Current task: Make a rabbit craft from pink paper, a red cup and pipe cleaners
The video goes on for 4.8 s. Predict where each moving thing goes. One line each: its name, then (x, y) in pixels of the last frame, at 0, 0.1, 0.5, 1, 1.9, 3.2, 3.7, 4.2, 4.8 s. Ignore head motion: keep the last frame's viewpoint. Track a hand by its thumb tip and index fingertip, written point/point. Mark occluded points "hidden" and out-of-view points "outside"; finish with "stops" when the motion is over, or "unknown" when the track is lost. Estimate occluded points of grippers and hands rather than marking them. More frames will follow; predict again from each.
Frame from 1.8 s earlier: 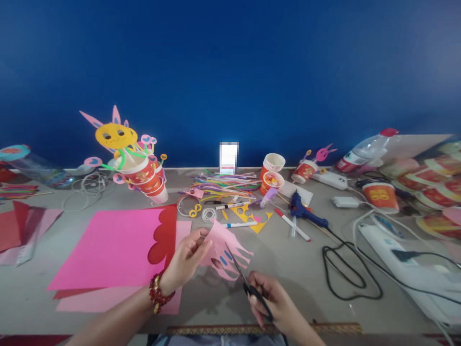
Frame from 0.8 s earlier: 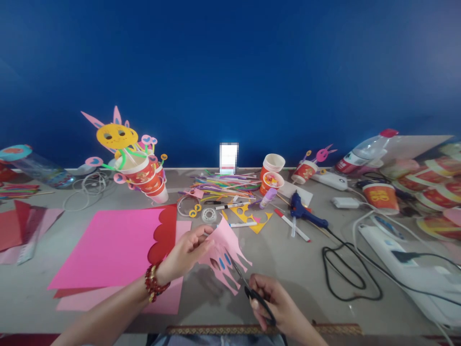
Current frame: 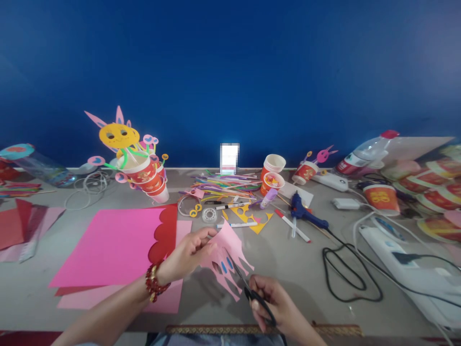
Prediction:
black-handled scissors: (248, 289) (248, 289) (248, 289) (248, 290) (250, 290) (256, 298) stops
right hand: (249, 301)/(257, 300) (250, 300)/(257, 300) (249, 300)/(259, 302) (249, 302)/(258, 301) (249, 302)/(260, 302) (265, 317)/(263, 312) (259, 312)/(260, 312) stops

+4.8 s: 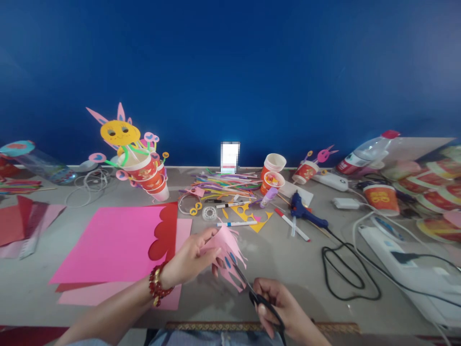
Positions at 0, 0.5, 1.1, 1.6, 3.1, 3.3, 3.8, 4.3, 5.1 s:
left hand: (223, 248)/(225, 237) (222, 248)/(226, 234) (223, 248)/(226, 235) (225, 249)/(229, 237) (227, 251)/(233, 240) stops
right hand: (258, 308)/(261, 307) (258, 310)/(261, 307) (257, 309)/(261, 306) (257, 307)/(257, 305) (255, 306)/(254, 303) (255, 306)/(254, 303) (255, 306)/(251, 304) (254, 304)/(250, 299) (253, 302)/(250, 299)

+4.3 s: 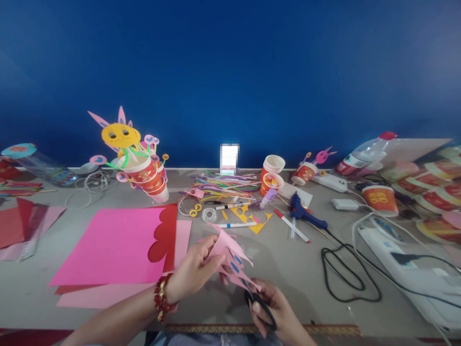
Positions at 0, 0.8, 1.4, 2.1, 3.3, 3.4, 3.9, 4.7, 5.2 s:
light pink paper piece with blue marks: (230, 257) (229, 256) (230, 257) (229, 258) (234, 258) (234, 258) (225, 247) (226, 252) (228, 251)
black-handled scissors: (251, 295) (250, 294) (249, 294) (273, 277) (262, 262) (262, 262) (272, 261) (275, 247) (279, 287)
small pink and blue paper ear: hidden hidden hidden hidden (255, 251) (255, 251) (249, 266) (266, 255) (265, 255)
left hand: (227, 255)/(233, 240) (227, 254)/(234, 242) (228, 255)/(235, 247) (228, 252)/(232, 246) (229, 252)/(231, 262) (229, 252)/(228, 264) (219, 241)/(219, 252) (219, 244)/(226, 243) (221, 242)/(222, 246)
right hand: (253, 306)/(250, 301) (252, 304)/(249, 301) (249, 300)/(252, 303) (267, 295)/(269, 288) (243, 275)/(257, 268) (244, 275)/(257, 267) (257, 267)/(267, 266) (274, 257)/(278, 254) (290, 320)/(276, 301)

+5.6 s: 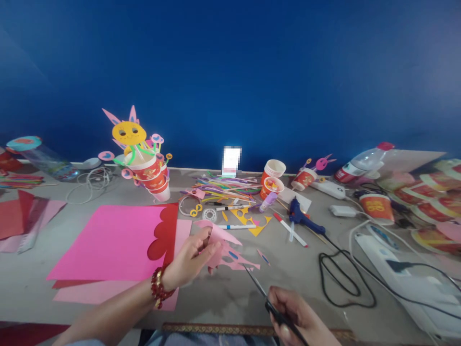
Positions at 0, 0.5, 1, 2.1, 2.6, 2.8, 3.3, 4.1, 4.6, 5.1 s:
black-handled scissors: (269, 302) (259, 298) stops
left hand: (218, 243)/(213, 249) (218, 250)/(211, 256) (220, 250)/(214, 256) (218, 250)/(210, 256) (218, 250)/(211, 256) (219, 250)/(208, 258) (220, 250)/(212, 258) (219, 251)/(209, 257) (219, 251)/(211, 257) (220, 251)/(213, 258)
right hand: (285, 333)/(282, 318) (268, 314)/(263, 311) (266, 313)/(264, 309) (265, 312)/(263, 308) (261, 311)/(266, 309) (257, 310)/(265, 308) (260, 313)/(266, 309) (252, 313)/(265, 308) stops

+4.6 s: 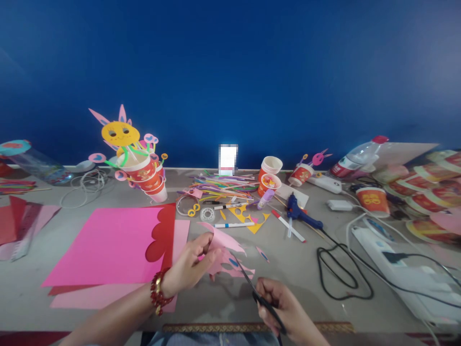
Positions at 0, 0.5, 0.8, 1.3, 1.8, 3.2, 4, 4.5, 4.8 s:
left hand: (217, 250)/(209, 257) (218, 250)/(211, 257) (217, 251)/(212, 256) (219, 245)/(218, 247) (220, 246)/(216, 249) (218, 250)/(215, 256) (217, 250)/(214, 256) (218, 251)/(218, 254) (218, 250)/(218, 254)

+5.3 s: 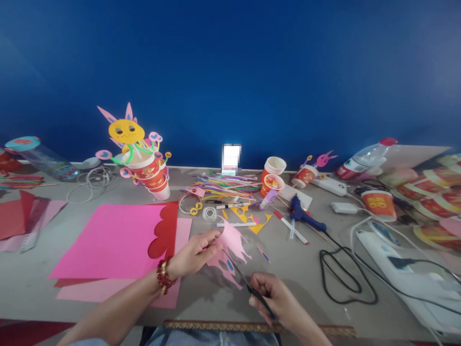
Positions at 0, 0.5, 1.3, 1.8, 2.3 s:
black-handled scissors: (250, 287) (250, 285) (249, 282) (255, 299) (247, 299)
right hand: (243, 298)/(261, 296) (242, 294)/(260, 292) (241, 290)/(257, 289) (261, 317)/(263, 311) (250, 314)/(257, 310)

